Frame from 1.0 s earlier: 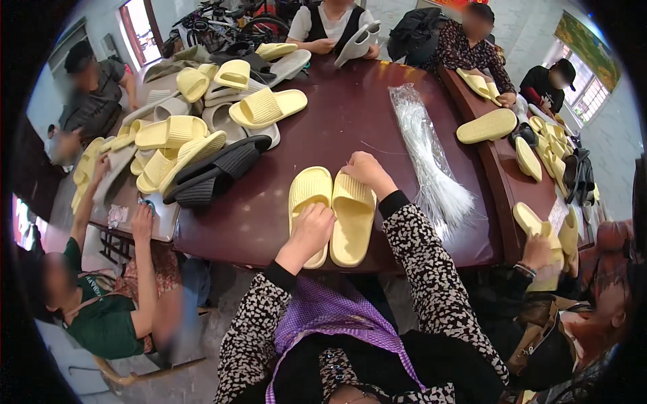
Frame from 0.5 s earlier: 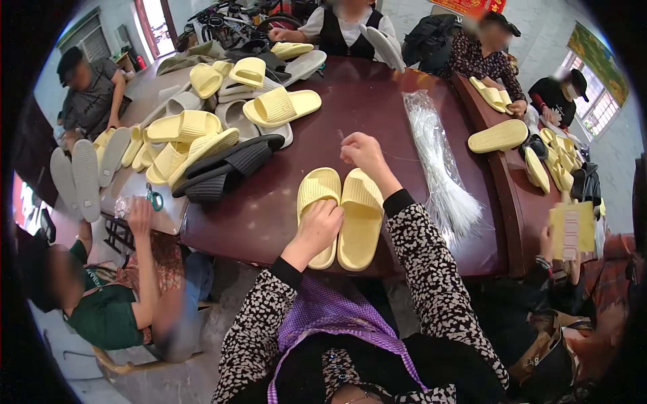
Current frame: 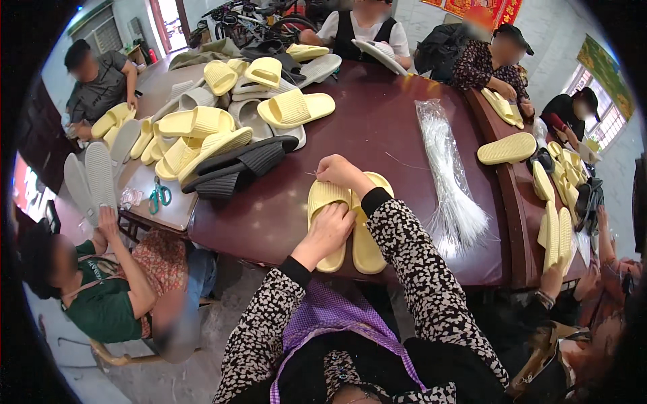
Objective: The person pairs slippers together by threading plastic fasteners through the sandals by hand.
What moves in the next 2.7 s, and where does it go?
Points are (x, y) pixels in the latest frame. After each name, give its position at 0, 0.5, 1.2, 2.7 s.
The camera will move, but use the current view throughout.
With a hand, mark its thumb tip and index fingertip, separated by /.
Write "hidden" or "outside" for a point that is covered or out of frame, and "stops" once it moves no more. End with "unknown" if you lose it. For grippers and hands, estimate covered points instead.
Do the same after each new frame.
thin clear plastic fastener: (314, 176) (338, 164) (353, 172) (353, 177)
yellow slipper: (330, 220) (330, 216) (343, 224) (342, 224)
left hand: (353, 224)/(353, 214) (334, 199)/(333, 185) (344, 170)/(348, 170) (346, 176)/(347, 178)
right hand: (320, 175)/(323, 174) (339, 172)/(340, 173) (360, 177)/(357, 175) (360, 180)/(358, 181)

